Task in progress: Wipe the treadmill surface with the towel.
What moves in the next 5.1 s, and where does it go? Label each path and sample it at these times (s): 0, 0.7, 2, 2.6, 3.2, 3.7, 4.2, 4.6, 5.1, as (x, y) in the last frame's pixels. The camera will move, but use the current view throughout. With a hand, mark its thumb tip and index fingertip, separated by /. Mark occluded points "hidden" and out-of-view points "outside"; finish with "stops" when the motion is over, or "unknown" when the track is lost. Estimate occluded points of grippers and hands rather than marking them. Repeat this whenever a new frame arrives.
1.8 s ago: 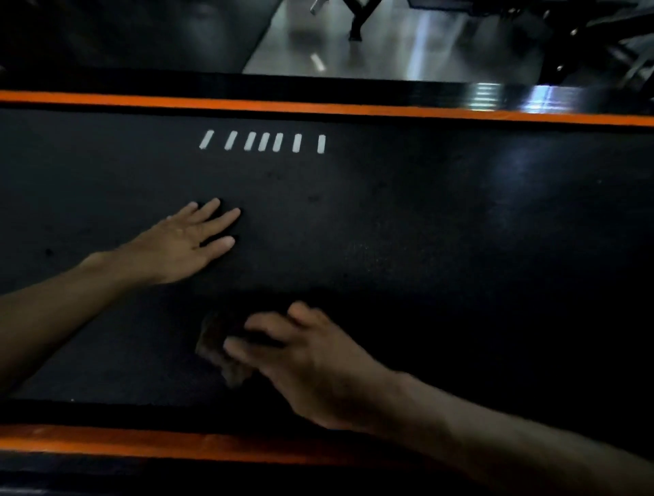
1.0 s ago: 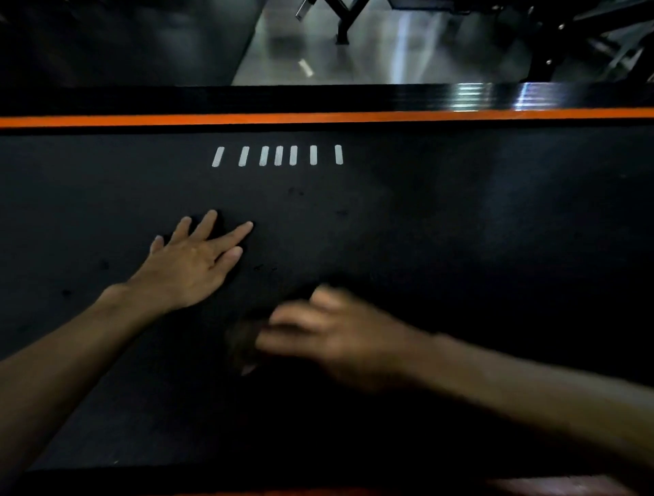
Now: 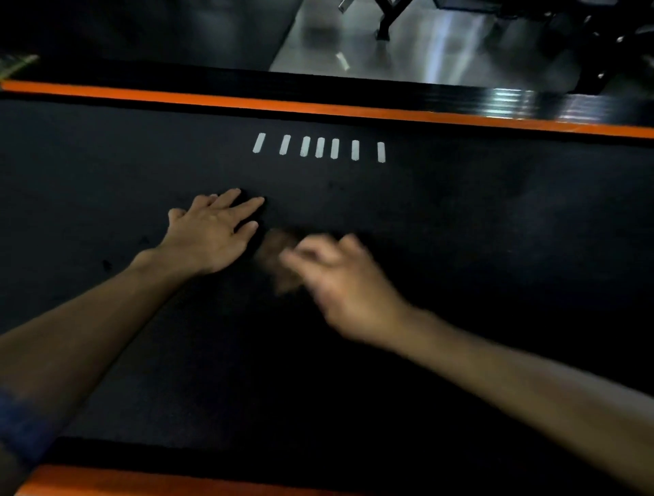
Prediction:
brown towel with white trim: (283, 261) (203, 405) (245, 201) (221, 168) (196, 312) (313, 258) (291, 212) (203, 267) (75, 406)
left hand: (255, 219)/(259, 192) (245, 220)/(253, 194) (208, 211)/(211, 185) (209, 213)/(212, 185) (211, 213)/(215, 183) (202, 231)/(214, 204) (110, 306)/(159, 264) (85, 297)/(132, 254) (5, 362)/(42, 305)
right hand: (306, 303)/(272, 272) (267, 407)/(207, 391) (289, 200)/(264, 176) (258, 176)/(235, 151) (260, 314)/(214, 292) (342, 286)/(315, 254) (304, 242)/(285, 213) (265, 264)/(226, 235) (140, 388)/(74, 388)

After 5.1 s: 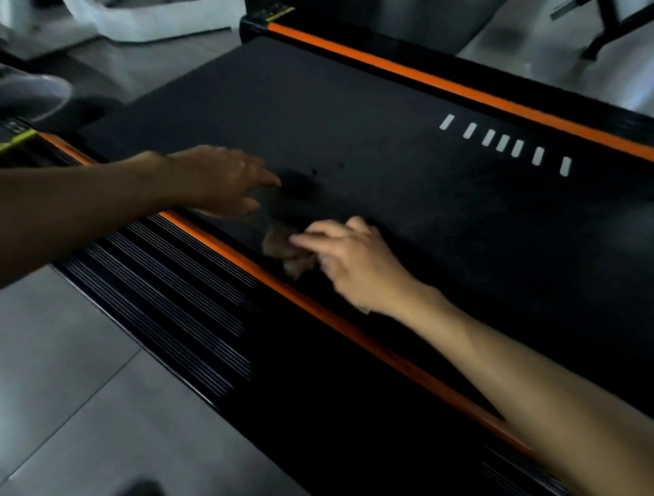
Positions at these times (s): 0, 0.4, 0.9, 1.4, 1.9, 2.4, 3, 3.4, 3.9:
brown towel with white trim: (291, 248) (268, 217) (282, 200) (277, 191) (359, 119) (425, 110) (466, 110) (322, 127) (279, 150)
left hand: (256, 206)/(279, 181) (243, 192)/(260, 169) (242, 225)/(264, 197) (263, 176)/(277, 149) (299, 139)/(302, 104) (285, 161)/(289, 130) (288, 169)/(293, 138) (277, 158)/(277, 129) (249, 155)/(260, 139)
right hand: (328, 258)/(293, 238) (294, 232)/(272, 206) (311, 205)/(289, 179) (297, 204)/(280, 182) (360, 154)/(350, 128) (434, 129)/(434, 106) (466, 124)/(475, 110) (353, 135)/(329, 114) (304, 165)/(278, 150)

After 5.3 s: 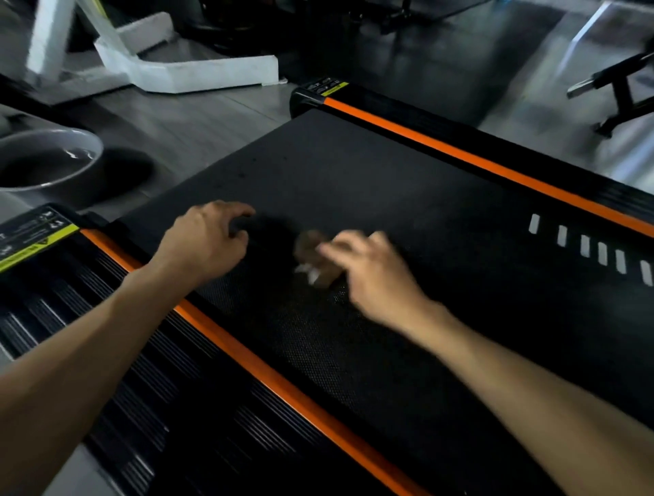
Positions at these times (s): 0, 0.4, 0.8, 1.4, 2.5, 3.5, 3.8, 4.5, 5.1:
brown towel with white trim: (319, 260) (240, 316) (409, 194) (442, 180) (283, 332) (424, 304) (421, 284) (429, 281) (383, 371)
left hand: (241, 230)/(253, 206) (257, 220)/(276, 200) (263, 214)/(281, 196) (285, 230)/(296, 211) (283, 231)/(293, 210) (311, 234)/(320, 219) (310, 246)/(320, 232) (322, 265)/(334, 248) (307, 274)/(318, 259)
right hand: (372, 261)/(343, 233) (293, 332)/(253, 307) (409, 222)/(403, 193) (447, 200)/(446, 181) (319, 342)/(287, 329) (464, 265)/(478, 229) (415, 302)/(403, 269) (447, 303)/(428, 282) (392, 420)/(376, 367)

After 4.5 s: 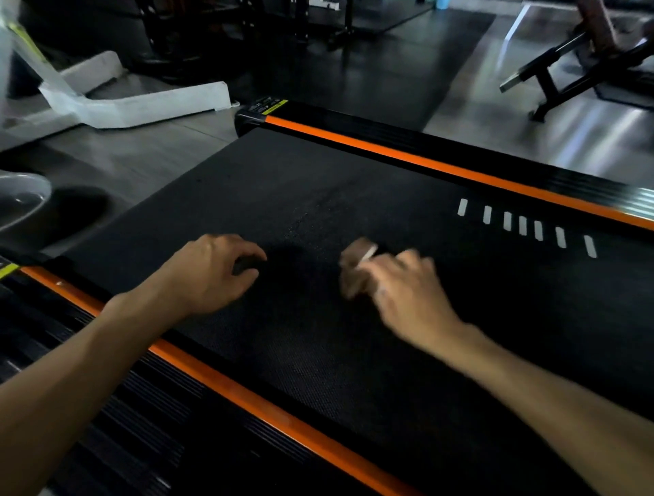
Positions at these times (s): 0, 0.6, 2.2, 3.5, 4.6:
brown towel with white trim: (361, 270) (317, 355) (223, 294) (201, 298) (308, 170)
left hand: (257, 268)/(269, 251) (247, 279)/(258, 264) (144, 342)/(137, 335) (129, 350)/(134, 332) (202, 232)/(207, 210)
right hand: (379, 287)/(362, 271) (328, 398)/(313, 353) (246, 295)/(224, 267) (211, 300)/(201, 270) (307, 170)/(319, 165)

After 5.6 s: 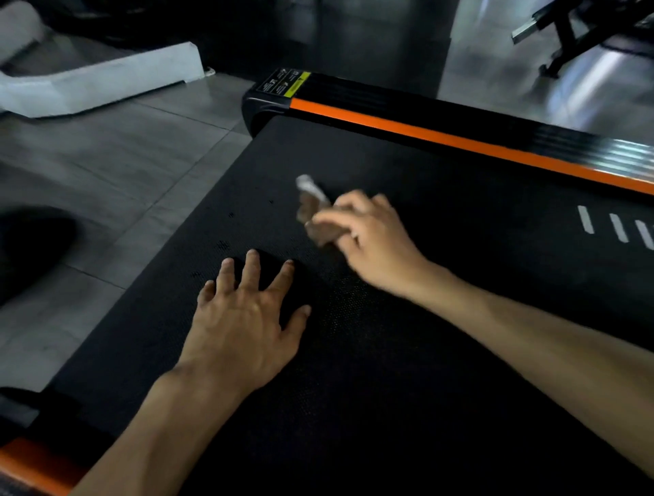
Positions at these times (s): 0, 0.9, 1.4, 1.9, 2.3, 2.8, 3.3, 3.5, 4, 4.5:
brown towel with white trim: (321, 216) (355, 185) (317, 204) (292, 184) (336, 183) (342, 218) (323, 254) (320, 260) (294, 243) (260, 265)
left hand: (309, 302)/(293, 248) (308, 304)/(292, 250) (308, 302)/(292, 248) (310, 305)/(295, 248) (186, 339)/(183, 275) (130, 381)/(134, 314) (143, 390)/(148, 325) (144, 381)/(150, 324) (142, 384)/(158, 337) (86, 352)/(113, 316)
right hand: (345, 238)/(316, 214) (390, 196)/(367, 169) (343, 215)/(315, 197) (307, 205)/(283, 188) (332, 210)/(315, 188) (357, 239)/(337, 213) (360, 267)/(331, 243) (325, 303)/(296, 273) (317, 266)/(288, 244) (279, 285)/(245, 262)

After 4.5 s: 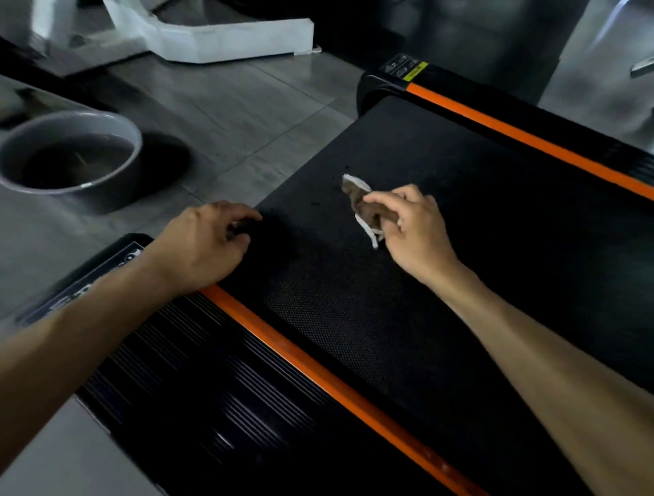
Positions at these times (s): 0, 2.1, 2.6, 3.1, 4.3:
brown towel with white trim: (370, 209) (309, 192) (297, 217) (394, 176) (278, 270)
right hand: (381, 229)/(358, 204) (326, 145)/(322, 162) (277, 244)/(286, 207) (400, 189)/(397, 167) (290, 298)/(284, 265)

